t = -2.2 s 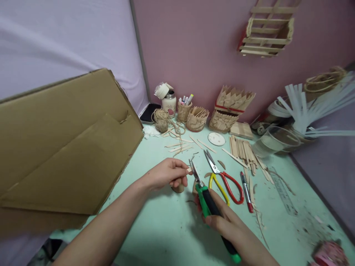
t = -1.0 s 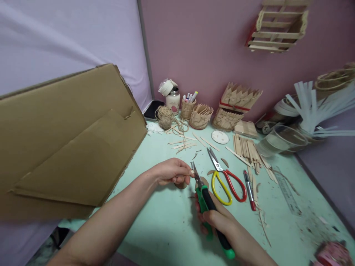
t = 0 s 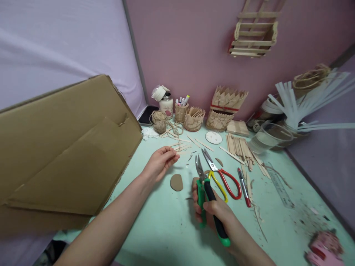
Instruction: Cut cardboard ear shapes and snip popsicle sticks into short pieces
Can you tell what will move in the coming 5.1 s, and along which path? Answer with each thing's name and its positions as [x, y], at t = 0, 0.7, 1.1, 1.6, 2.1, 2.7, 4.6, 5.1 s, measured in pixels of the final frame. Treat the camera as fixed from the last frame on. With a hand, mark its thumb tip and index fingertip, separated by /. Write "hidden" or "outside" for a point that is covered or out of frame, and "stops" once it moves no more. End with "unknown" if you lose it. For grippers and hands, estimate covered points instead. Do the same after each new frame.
green and black snips: [205, 191] [202, 193] [200, 194] [200, 195] [200, 196] [199, 197] [199, 184] [164, 156]
trimmed popsicle stick: [171, 155] [187, 169] [187, 167] [188, 168] [187, 169] [188, 171] [170, 151] [153, 151]
left hand: [178, 151]/[174, 152] [190, 168]/[190, 170] [192, 165]/[188, 170] [191, 167]/[190, 171] [191, 167]/[190, 172] [192, 169]/[189, 173] [175, 152]/[174, 149] [148, 136]/[150, 140]
right hand: [202, 204]/[197, 195] [201, 209]/[194, 194] [199, 211]/[193, 198] [199, 212]/[193, 200] [198, 213]/[192, 200] [199, 214]/[194, 203] [197, 193]/[194, 183] [164, 167]/[168, 155]

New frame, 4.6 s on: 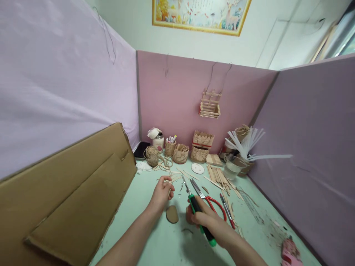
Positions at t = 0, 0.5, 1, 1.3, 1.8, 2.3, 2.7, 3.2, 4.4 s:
green and black snips: [195, 205] [163, 187] [172, 194] [144, 181] [152, 188] stops
trimmed popsicle stick: [168, 181] [157, 180] [162, 180] [166, 180] [171, 179] [175, 190] [173, 188] [173, 187] [190, 211]
left hand: [172, 182]/[170, 179] [153, 168]/[153, 171] [155, 170]/[155, 178] [159, 169]/[160, 173] [174, 178]/[174, 179] [179, 181]/[175, 182] [176, 180]/[172, 180] [177, 181]/[173, 181] [190, 211]/[189, 205]
right hand: [194, 215]/[190, 208] [162, 198]/[164, 186] [153, 187]/[152, 181] [156, 199]/[158, 186] [213, 188]/[211, 192] [219, 199]/[219, 196] [208, 211]/[214, 207] [213, 206]/[214, 208] [194, 213]/[189, 211]

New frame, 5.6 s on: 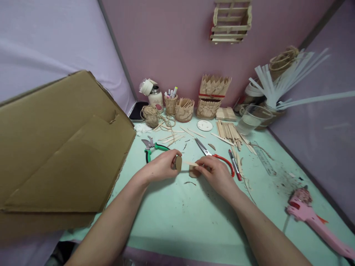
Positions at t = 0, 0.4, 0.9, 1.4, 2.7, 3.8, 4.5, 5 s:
cardboard ear shape: [178, 163] [180, 168] [180, 170] [181, 169] [182, 171] stops
cardboard ear shape: [194, 172] [194, 172] [194, 172] [194, 172] [194, 172] [203, 173] [200, 172] [199, 171]
left hand: [175, 170]/[182, 161] [177, 174]/[183, 165] [178, 175]/[183, 168] [181, 176]/[184, 167] [189, 168]/[187, 169] [187, 167]/[187, 168] [187, 168]/[187, 169] [187, 168]/[188, 166]
right hand: [197, 166]/[195, 169] [194, 169]/[189, 171] [193, 171]/[187, 170] [198, 169]/[190, 169] [197, 171]/[193, 166] [204, 176]/[197, 168] [203, 176]/[195, 166] [202, 177]/[198, 163]

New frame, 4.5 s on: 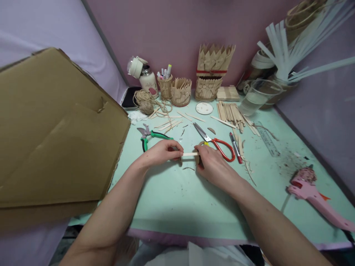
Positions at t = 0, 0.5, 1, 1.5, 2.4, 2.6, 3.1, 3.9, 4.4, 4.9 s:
trimmed popsicle stick: [190, 154] [190, 154] [189, 155] [189, 155] [188, 154] [187, 157] [185, 176] stops
round popsicle stick basket: [181, 92] [181, 92] [181, 92] [181, 92] [181, 92] [181, 92] [181, 92] [181, 90] [187, 98] [186, 103]
bunch of short pointed popsicle sticks: [181, 84] [181, 84] [181, 84] [181, 84] [181, 84] [181, 84] [181, 84] [181, 83] [189, 95] [188, 104]
left hand: [183, 155]/[185, 155] [184, 154]/[185, 152] [184, 154]/[185, 152] [186, 157]/[185, 155] [171, 133]/[171, 134] [175, 127]/[176, 129] [174, 125]/[174, 124] [188, 93]/[168, 75] [191, 111]/[177, 83] [187, 117]/[181, 90]
right hand: [202, 161]/[193, 152] [201, 162]/[196, 148] [197, 155]/[194, 155] [197, 154]/[194, 157] [200, 151]/[198, 157] [198, 154]/[196, 159] [196, 168]/[194, 172] [193, 166]/[193, 165] [194, 161]/[193, 161] [202, 146]/[199, 143]

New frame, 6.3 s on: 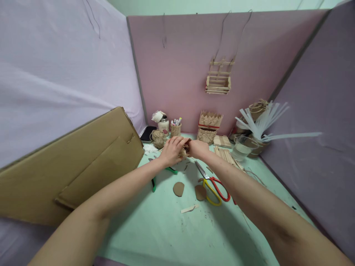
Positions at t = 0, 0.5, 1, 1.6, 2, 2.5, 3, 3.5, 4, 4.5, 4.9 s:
round popsicle stick basket: [182, 149] [178, 148] [178, 148] [165, 142] [171, 142] [170, 141] [164, 144] [161, 135] [185, 137] [187, 130] [172, 131]
bunch of short pointed popsicle sticks: [185, 151] [181, 151] [180, 151] [179, 158] [183, 160] stops
left hand: [185, 157]/[189, 138] [183, 159]/[184, 138] [182, 158]/[181, 138] [165, 149]/[164, 133] [170, 151]/[173, 133] [167, 150]/[173, 135] [161, 152]/[167, 137] [164, 142]/[156, 125] [189, 139]/[178, 129] [184, 139]/[186, 128] [168, 138]/[175, 136]

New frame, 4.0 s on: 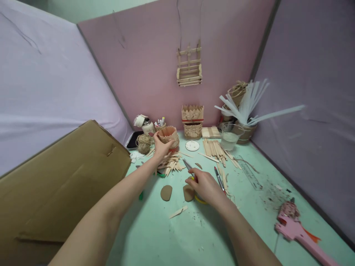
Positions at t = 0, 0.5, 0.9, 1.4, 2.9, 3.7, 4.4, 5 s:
round popsicle stick basket: [168, 138] [166, 131] [152, 135] [146, 130] [176, 132] [174, 135] stops
left hand: [173, 139]/[159, 131] [166, 141]/[164, 129] [150, 143]/[157, 139] [149, 139]/[150, 127] [179, 134]/[170, 126] [159, 165]/[156, 167] [163, 168]/[168, 165] [163, 165]/[163, 165]
right hand: [188, 179]/[188, 174] [188, 182]/[187, 175] [188, 183]/[186, 177] [187, 185]/[185, 178] [187, 189]/[189, 189] [200, 185]/[206, 184] stops

